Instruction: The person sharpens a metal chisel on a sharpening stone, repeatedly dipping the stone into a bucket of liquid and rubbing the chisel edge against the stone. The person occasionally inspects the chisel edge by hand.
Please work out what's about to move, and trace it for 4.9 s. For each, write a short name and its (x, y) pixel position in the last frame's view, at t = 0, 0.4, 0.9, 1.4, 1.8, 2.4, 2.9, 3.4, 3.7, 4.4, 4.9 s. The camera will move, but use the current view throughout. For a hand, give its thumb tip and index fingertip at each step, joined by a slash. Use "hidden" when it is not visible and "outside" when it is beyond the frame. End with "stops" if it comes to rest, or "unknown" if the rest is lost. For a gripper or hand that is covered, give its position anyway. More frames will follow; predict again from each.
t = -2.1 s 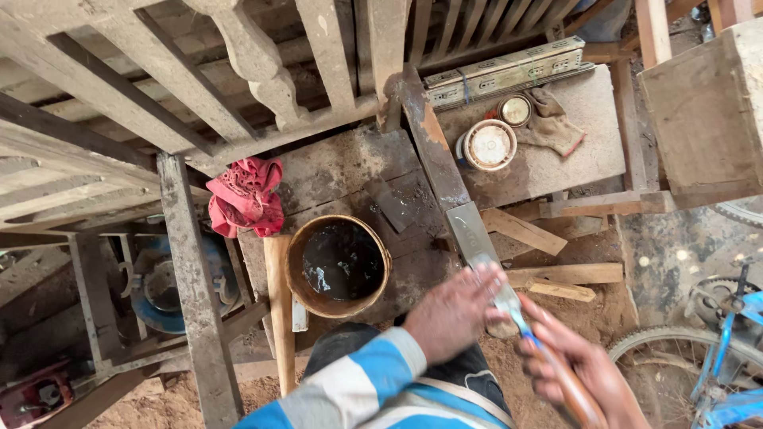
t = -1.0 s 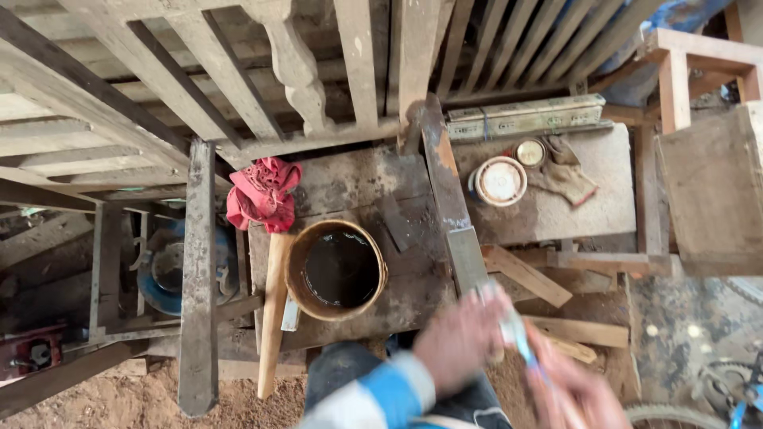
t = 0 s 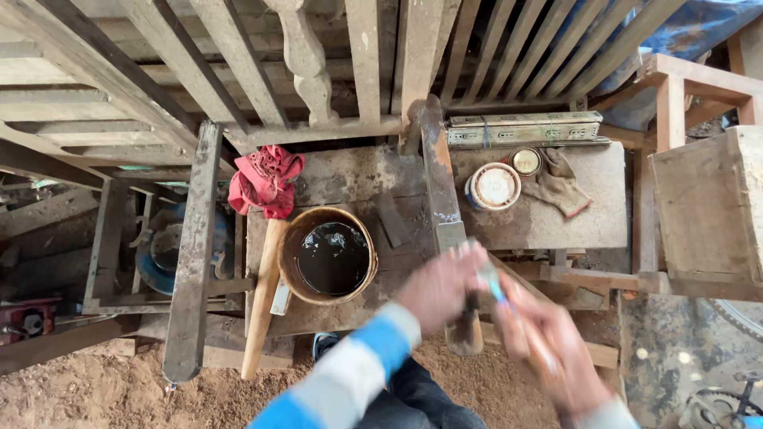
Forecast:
metal chisel with wooden handle and blue collar: (502, 302) (502, 280) (498, 280) (501, 296) (521, 379) (512, 336) (519, 356) (510, 377) (483, 285) (496, 366) (493, 346)
left hand: (467, 280)/(492, 276) (482, 262)/(487, 236) (472, 260)/(485, 235) (461, 281)/(489, 266) (482, 351)/(498, 316) (472, 328)/(492, 311) (468, 334)/(488, 310) (485, 350)/(491, 318) (464, 272)/(466, 244) (466, 349)/(478, 317) (460, 333)/(477, 312)
right hand: (520, 298)/(501, 280) (518, 276)/(499, 256) (520, 285)/(499, 263) (520, 301)/(501, 277) (521, 345)/(502, 317) (521, 321)/(504, 297) (522, 324)/(503, 299) (511, 342)/(496, 318) (498, 286)/(478, 264) (496, 327)/(481, 305) (496, 326)/(478, 302)

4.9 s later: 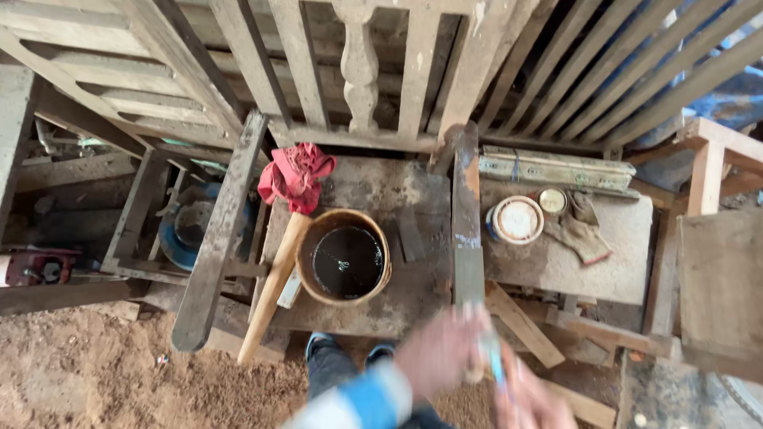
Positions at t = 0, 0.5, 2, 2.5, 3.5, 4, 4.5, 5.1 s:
metal chisel with wooden handle and blue collar: (500, 379) (509, 320) (450, 322) (394, 297) (363, 287) (372, 287) (467, 350) (524, 358)
left hand: (469, 358)/(489, 341) (469, 262)/(467, 217) (407, 244)/(397, 210) (347, 233)/(346, 233) (344, 234)/(346, 241) (368, 266)/(379, 261) (438, 284)/(436, 275) (466, 280)/(467, 290)
right hand: (506, 360)/(491, 332) (511, 327)/(508, 287) (463, 323)/(443, 287) (402, 291)/(399, 272) (365, 288)/(369, 274) (365, 309)/(373, 272) (472, 369)/(477, 327) (533, 388)/(514, 329)

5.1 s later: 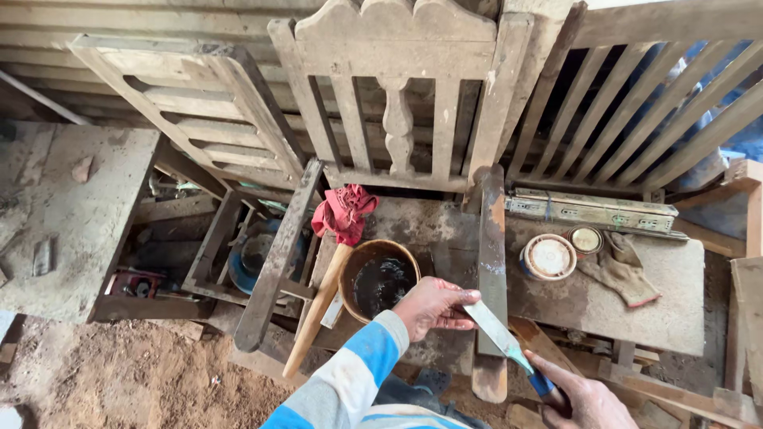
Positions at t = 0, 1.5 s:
metal chisel with wooden handle and blue collar: (533, 374) (517, 327)
left hand: (475, 296)/(478, 307) (474, 268)/(487, 282)
right hand: (546, 408)/(528, 350) (522, 344)/(505, 327)

